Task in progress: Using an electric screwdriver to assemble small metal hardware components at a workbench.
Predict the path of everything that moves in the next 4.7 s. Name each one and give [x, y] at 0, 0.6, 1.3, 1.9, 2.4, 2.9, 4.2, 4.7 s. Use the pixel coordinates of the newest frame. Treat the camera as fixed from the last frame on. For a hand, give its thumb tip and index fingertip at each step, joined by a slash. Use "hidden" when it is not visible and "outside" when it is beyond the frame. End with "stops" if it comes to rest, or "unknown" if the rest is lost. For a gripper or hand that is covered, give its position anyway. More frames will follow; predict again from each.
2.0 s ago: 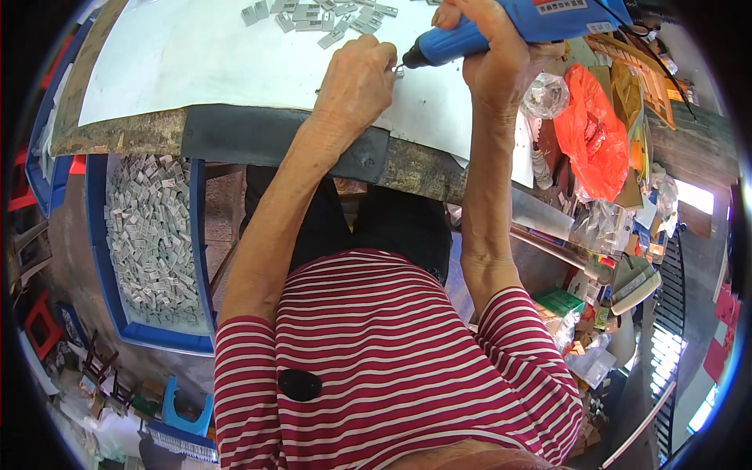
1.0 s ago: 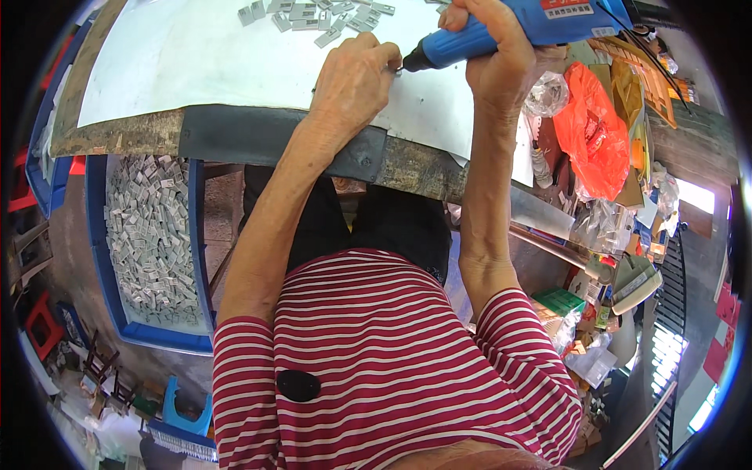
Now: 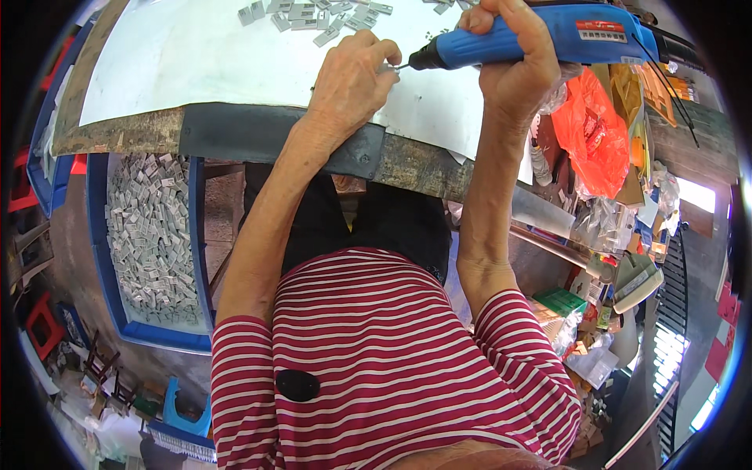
blue electric screwdriver: [546, 35] [558, 45] [569, 61] [579, 61] [578, 58] [576, 54] stops
left hand: [392, 72]/[392, 61] [395, 69]/[390, 61] [398, 72]/[398, 70] [402, 70]/[408, 74] [404, 76]/[407, 71] [403, 74]/[409, 70] [410, 79]/[404, 75] [409, 82]/[404, 75]
right hand: outside [530, 5]/outside [563, 24]/[565, 8] [600, 46]/[589, 20] [577, 21]/[578, 4] [571, 14]/[573, 0] [566, 15]/[568, 2] [590, 34]/[586, 13]

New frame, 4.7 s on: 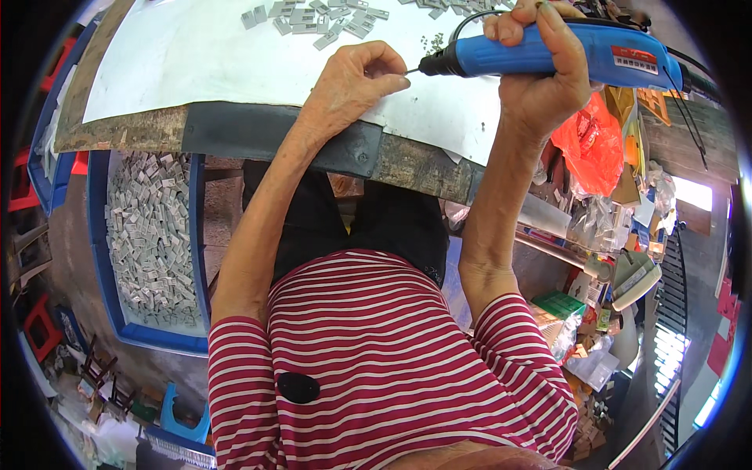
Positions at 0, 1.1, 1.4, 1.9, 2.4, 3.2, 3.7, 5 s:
blue electric screwdriver: [560, 52] [562, 51] [561, 50] [541, 31] [509, 17] [507, 14] [502, 13] [478, 11]
left hand: [405, 84]/[401, 78] [407, 87]/[401, 77] [406, 91]/[404, 74] [382, 70]/[381, 55] [377, 71]/[379, 65] stops
right hand: [576, 31]/[572, 11] [556, 13]/[554, 2] [557, 12]/[555, 1] outside outside outside outside outside

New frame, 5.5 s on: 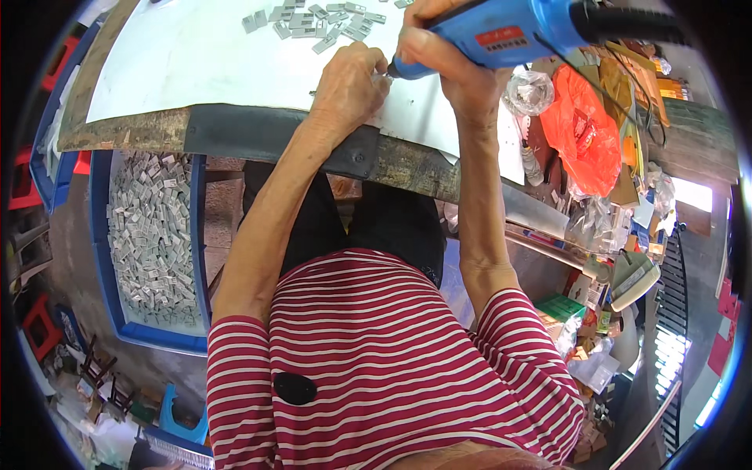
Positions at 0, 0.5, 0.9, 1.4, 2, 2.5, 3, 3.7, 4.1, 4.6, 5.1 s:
blue electric screwdriver: [488, 35] [507, 54] [552, 47] [583, 110] [587, 133] [582, 98] [558, 76] [564, 94] [562, 92] [561, 94] [563, 100]
small grey metal plate: [385, 80] [380, 84] [380, 82] [380, 79] [171, 177] hidden hidden hidden hidden hidden hidden
left hand: [380, 82]/[377, 73] [381, 84]/[376, 76] [385, 81]/[381, 75] [380, 81]/[372, 71] [175, 178]/[166, 174] [182, 156]/[179, 151] [356, 97]/[356, 90] [415, 99]/[414, 76] [411, 93]/[405, 84] stops
right hand: [402, 39]/[427, 18] [419, 41]/[442, 20] [477, 44]/[503, 16] [564, 86]/[572, 59] [589, 115]/[591, 96] [563, 68]/[568, 61] [531, 52]/[536, 44] [560, 70]/[560, 58] [559, 69]/[557, 55] [558, 71]/[554, 56] [556, 77]/[555, 62]

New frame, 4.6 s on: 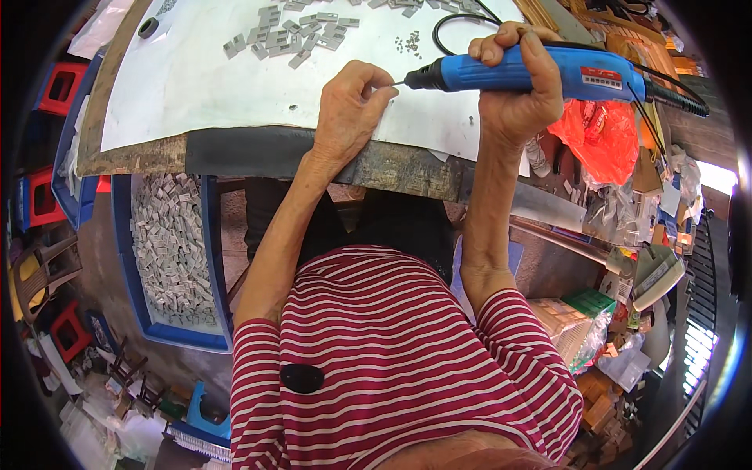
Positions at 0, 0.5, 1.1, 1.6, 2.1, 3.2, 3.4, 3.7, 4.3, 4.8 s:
blue electric screwdriver: [543, 72] [544, 78] [546, 74] [513, 70] [487, 53] [522, 67] [520, 67] [518, 66] [540, 72] [542, 67]
left hand: [394, 94]/[387, 86] [395, 95]/[388, 89] [394, 98]/[388, 87] [340, 87]/[343, 76] [342, 86]/[344, 72] [365, 86]/[357, 80] [364, 86]/[358, 81] [365, 90]/[356, 87] [367, 94]/[361, 85] [369, 94]/[362, 85]
right hand: [535, 46]/[528, 30] [531, 53]/[528, 36] [537, 46]/[532, 30] [487, 45]/[484, 33] [456, 28]/[457, 18] [502, 35]/[507, 22] [499, 35]/[502, 22] [496, 36]/[493, 25] [535, 49]/[525, 17] [544, 47]/[529, 13]

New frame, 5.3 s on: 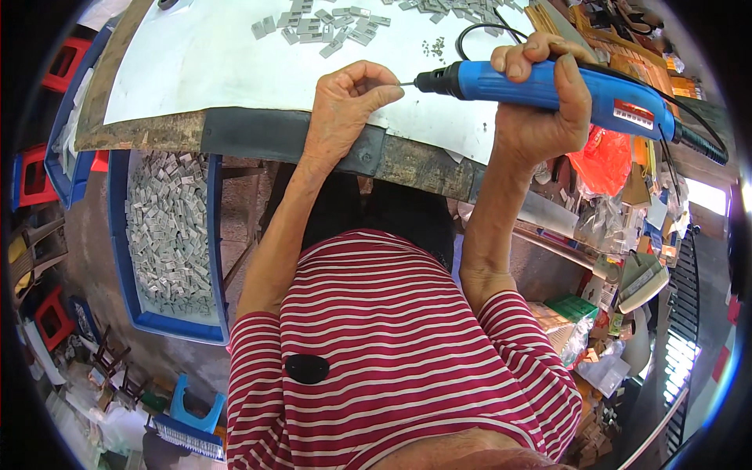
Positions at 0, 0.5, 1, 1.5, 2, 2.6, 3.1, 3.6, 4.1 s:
blue electric screwdriver: [568, 90] [560, 88] [559, 88] [560, 85] [566, 95] [571, 120] [574, 119] [571, 119] [566, 122]
small pile of grey metal plates: [321, 25] [321, 25] [321, 25] [321, 25] [321, 25] [317, 26] [351, 53] [366, 73] [357, 61]
left hand: [401, 94]/[398, 85] [398, 94]/[396, 92] [398, 95]/[396, 93] [397, 95]/[395, 88] [387, 86]/[386, 79] [377, 38]/[375, 16] [399, 75]/[402, 53] [386, 27]/[392, 17] [393, 58]/[405, 51]
right hand: [574, 75]/[566, 42] [558, 60]/[554, 42] [556, 60]/[551, 47] [559, 58]/[558, 44] [564, 62]/[562, 51] [567, 93]/[564, 81] [563, 88]/[569, 75] [557, 86]/[562, 77] [552, 89]/[559, 83]

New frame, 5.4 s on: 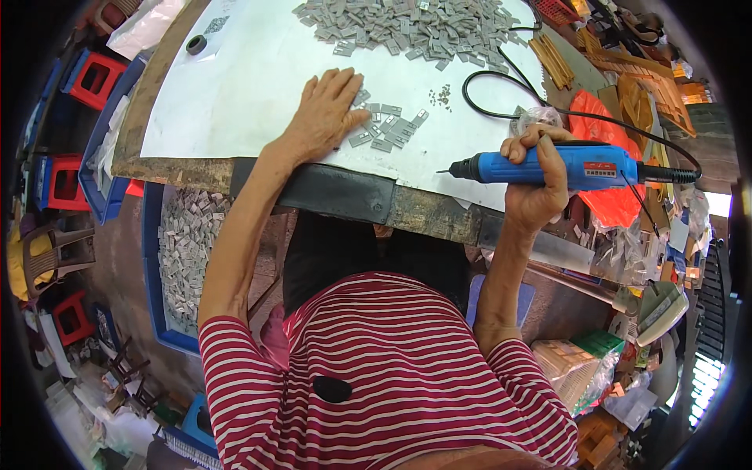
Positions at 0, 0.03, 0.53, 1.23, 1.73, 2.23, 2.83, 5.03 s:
blue electric screwdriver: [555, 167] [554, 167] [556, 167] [549, 160] [545, 162] [534, 149] [495, 127] [506, 174]
small grey metal plate: hidden hidden [404, 147] [410, 151] [409, 154] [411, 160] [412, 163] hidden
small pile of grey metal plates: [367, 122] [370, 123] [383, 123] [375, 118] stops
left hand: [367, 115]/[357, 78] [370, 117]/[360, 80] [362, 103]/[360, 78] [400, 151]/[410, 140] [401, 153]/[409, 141] [406, 164]/[407, 152] [408, 164]/[407, 157] [409, 166]/[408, 161]
right hand: [547, 146]/[544, 129] [547, 147]/[545, 129] [548, 142]/[549, 129] [528, 135]/[531, 118] [525, 134]/[529, 120] [513, 121]/[514, 109] [469, 112]/[484, 90] [438, 172]/[454, 138]

